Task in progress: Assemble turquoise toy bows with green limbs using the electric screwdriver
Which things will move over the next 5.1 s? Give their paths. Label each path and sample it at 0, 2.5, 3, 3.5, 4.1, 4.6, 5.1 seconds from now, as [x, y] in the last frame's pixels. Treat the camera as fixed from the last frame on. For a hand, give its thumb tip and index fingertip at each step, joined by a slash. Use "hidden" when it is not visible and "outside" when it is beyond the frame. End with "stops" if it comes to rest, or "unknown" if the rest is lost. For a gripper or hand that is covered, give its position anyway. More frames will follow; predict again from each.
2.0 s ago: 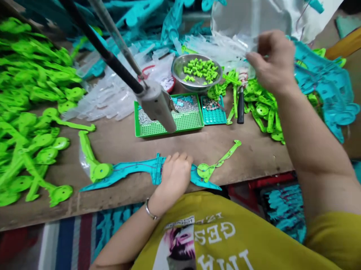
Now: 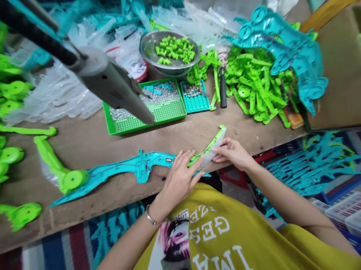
green bow limb cover with round end: hidden hidden hidden [241, 137] [216, 145] [213, 146] [210, 148]
left hand: [202, 172]/[204, 158] [199, 170]/[195, 147] [201, 171]/[197, 147] [202, 173]/[188, 152] [204, 169]/[199, 146] [204, 168]/[203, 149] [201, 168]/[200, 150]
right hand: [210, 150]/[218, 146] [347, 48]/[354, 34] unknown

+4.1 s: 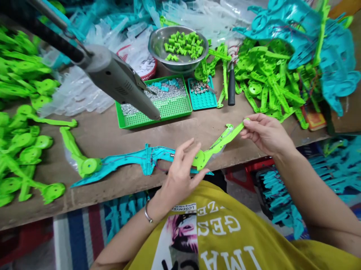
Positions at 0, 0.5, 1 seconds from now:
right hand: [244, 122]/[245, 122] [231, 124]/[231, 124] [228, 126]/[230, 125]

